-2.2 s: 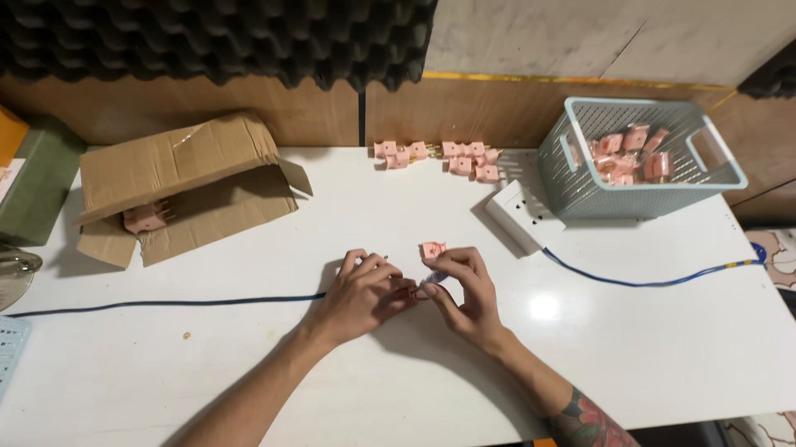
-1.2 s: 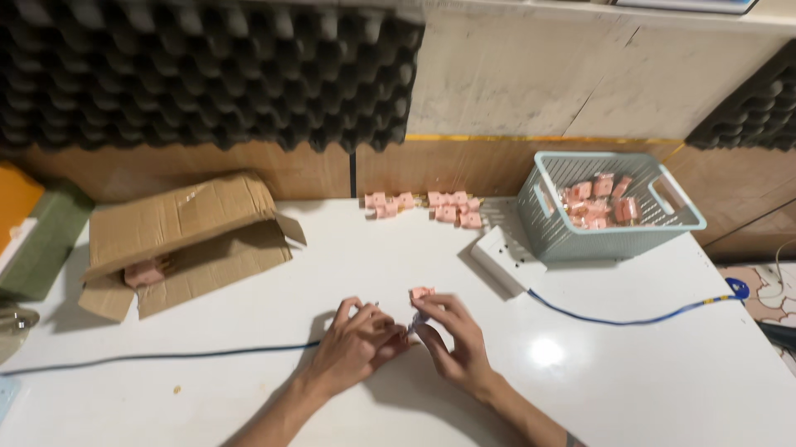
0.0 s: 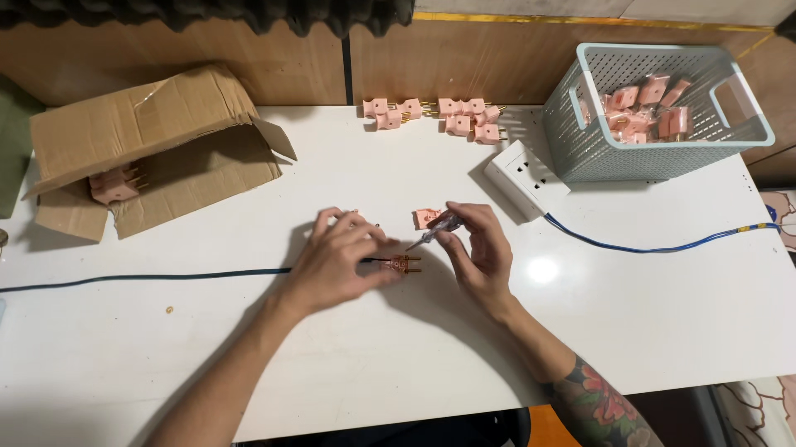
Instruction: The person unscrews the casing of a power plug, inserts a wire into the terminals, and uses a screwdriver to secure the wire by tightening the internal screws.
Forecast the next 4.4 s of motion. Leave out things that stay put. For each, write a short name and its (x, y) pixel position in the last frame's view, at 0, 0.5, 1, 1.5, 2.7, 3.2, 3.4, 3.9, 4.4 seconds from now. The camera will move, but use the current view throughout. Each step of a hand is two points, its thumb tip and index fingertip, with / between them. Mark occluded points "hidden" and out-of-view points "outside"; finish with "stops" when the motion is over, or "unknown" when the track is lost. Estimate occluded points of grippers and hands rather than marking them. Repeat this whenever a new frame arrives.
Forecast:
clear-handled tester screwdriver: (435, 230) (429, 236) (425, 240) (426, 239) (422, 246) (421, 241) (428, 241) (423, 247) (423, 252)
left hand: (398, 273)/(392, 250) (403, 276)/(398, 257) (404, 276)/(392, 260) (406, 278)/(390, 267) (400, 280)/(390, 266) (404, 276)/(390, 267) (405, 276)/(393, 260) (401, 274)/(395, 258) (403, 284)/(400, 271)
right hand: (443, 233)/(452, 201) (428, 242)/(435, 210) (432, 243)/(427, 212) (427, 247)/(428, 213) (427, 252)/(423, 220) (423, 249)/(423, 213) (433, 243)/(434, 210) (422, 252)/(422, 224) (429, 255)/(422, 234)

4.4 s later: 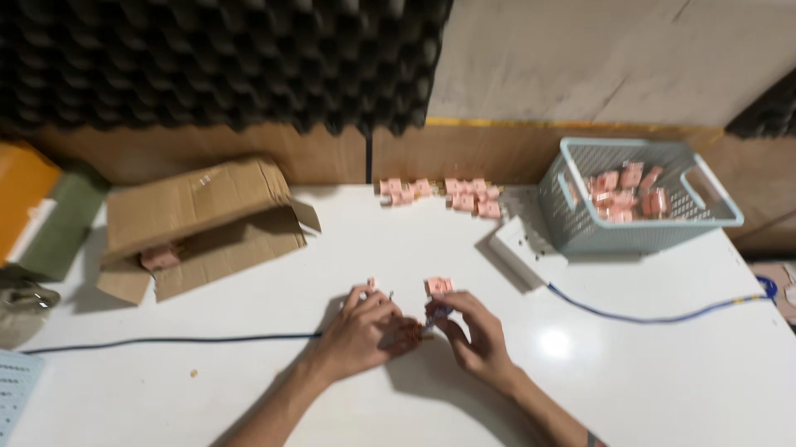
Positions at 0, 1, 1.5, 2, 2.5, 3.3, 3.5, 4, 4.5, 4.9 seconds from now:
clear-handled tester screwdriver: (435, 315) (435, 328) (438, 329) (438, 315) (435, 317) (436, 336) (440, 334) (436, 326) (443, 323) (437, 328)
dark blue cable with stripped end: (194, 339) (185, 344) (194, 348) (201, 340) (207, 329) (188, 346) (188, 347) (190, 343) (194, 337) (197, 342)
left hand: (415, 348)/(412, 335) (422, 348)/(415, 333) (418, 359)/(410, 348) (413, 345)/(404, 332) (395, 319)/(390, 300) (419, 349)/(412, 335) (418, 350)/(412, 340) (417, 352)/(415, 338) (417, 345)/(416, 335) (421, 344)/(413, 333)
right hand: (440, 318)/(434, 299) (436, 322)/(432, 290) (430, 331)/(428, 300) (428, 324)/(429, 294) (429, 320)/(427, 296) (441, 324)/(425, 300) (434, 327)/(428, 300) (434, 320)/(428, 295) (434, 322)/(427, 293) (439, 317)/(425, 300)

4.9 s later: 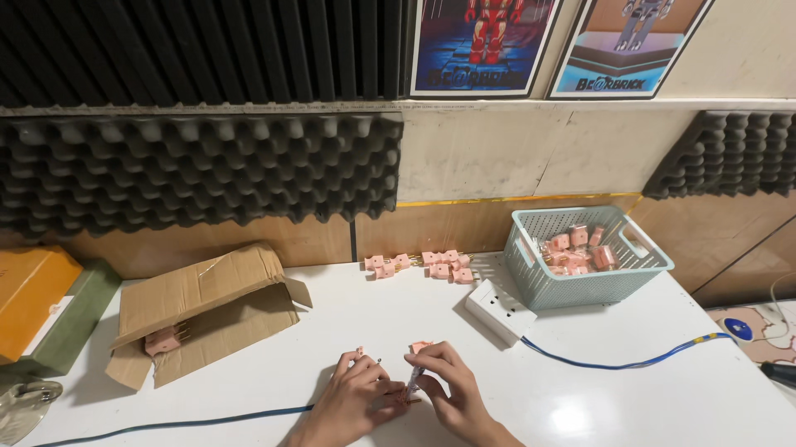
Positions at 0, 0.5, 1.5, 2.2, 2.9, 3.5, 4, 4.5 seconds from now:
clear-handled tester screwdriver: (414, 377) (412, 382) (449, 337) (434, 320) stops
dark blue cable with stripped end: (193, 422) (192, 422) (190, 422) (199, 421) (207, 411) stops
left hand: (410, 408)/(402, 398) (400, 394)/(397, 387) (404, 412)/(398, 384) (398, 404)/(403, 365) (387, 374)/(402, 356) (385, 373)/(401, 360) (380, 367)/(395, 352) (386, 370)/(398, 353)
right hand: (422, 375)/(406, 358) (403, 392)/(399, 373) (449, 341)/(453, 335) (429, 354)/(422, 340) (416, 385)/(416, 376) (398, 382)/(399, 373) (412, 383)/(409, 360) (402, 383)/(405, 374)

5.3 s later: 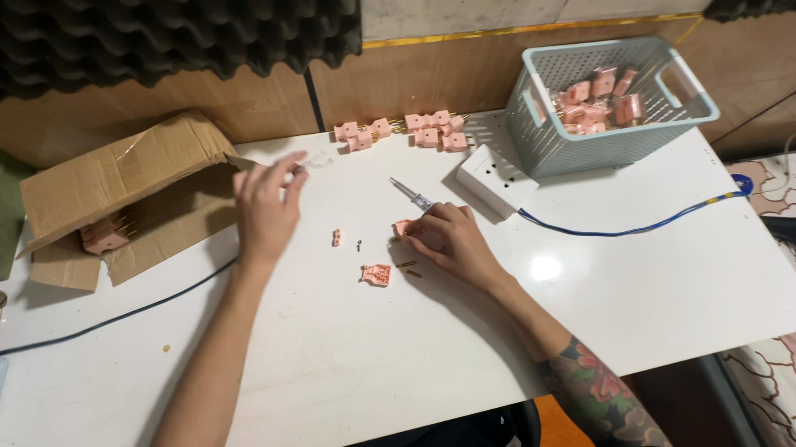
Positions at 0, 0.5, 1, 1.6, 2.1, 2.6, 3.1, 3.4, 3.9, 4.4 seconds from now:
dark blue cable with stripped end: (155, 303) (181, 293) stops
brass plug pin: (405, 263) (405, 263) (405, 263) (405, 263) (403, 268) (386, 262) (386, 265) (387, 264) (386, 262) hidden
left hand: (306, 174)/(304, 157) (357, 235)/(359, 224) (385, 269)/(391, 249) (362, 254)/(364, 239) (359, 253)/(362, 242) (379, 267)/(383, 256) (382, 272)/(386, 262) (383, 272)/(389, 254) (376, 284)/(382, 256) (379, 284)/(385, 252)
right hand: (409, 241)/(410, 235) (407, 244)/(407, 236) (393, 255)/(391, 251) (403, 251)/(402, 242) (406, 266)/(407, 259) (395, 264)/(395, 259) (396, 269)/(393, 263) stops

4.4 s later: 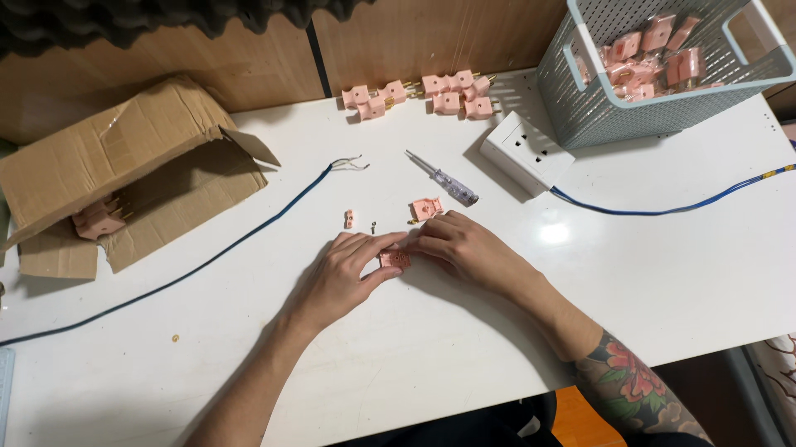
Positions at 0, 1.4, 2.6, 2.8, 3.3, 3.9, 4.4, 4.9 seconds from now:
brass plug pin: hidden (414, 242) (408, 245) (407, 245) (407, 250) (406, 256) stops
left hand: (396, 272)/(403, 237) (400, 249)/(402, 244) (397, 252)/(406, 239) (393, 254)/(406, 242) (397, 254)/(404, 248) (406, 260)/(412, 239) (401, 271)/(397, 250) (401, 273)/(398, 254)
right hand: (414, 251)/(407, 250) (420, 243)/(414, 239) (422, 250)/(411, 242) (418, 254)/(407, 245) (414, 255)/(406, 248) (415, 258)/(412, 252) (416, 266)/(408, 260) (419, 268)/(405, 260)

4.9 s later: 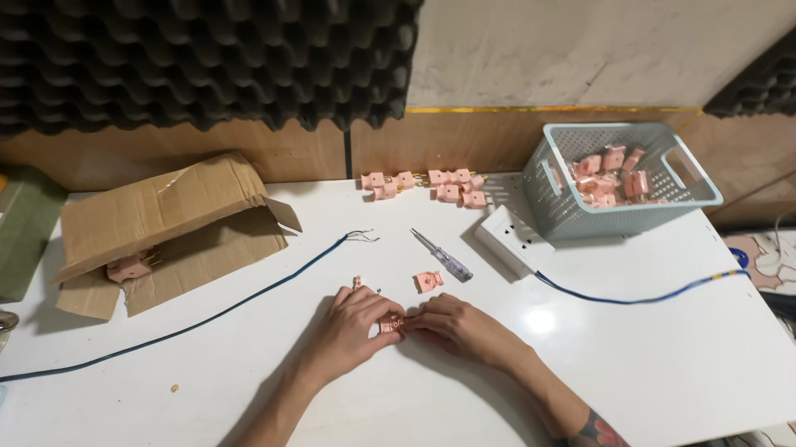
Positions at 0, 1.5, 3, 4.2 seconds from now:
clear-handled tester screwdriver: (443, 257) (443, 257) (448, 249) (454, 281)
small pink cord clamp: (357, 282) (357, 285) (385, 321) hidden
left hand: (402, 337)/(400, 319) (357, 298)/(351, 267) (400, 337)/(404, 306) (405, 337)/(400, 301)
right hand: (419, 333)/(406, 325) (422, 328)/(424, 313) (455, 259)/(459, 250) (469, 275)/(456, 269)

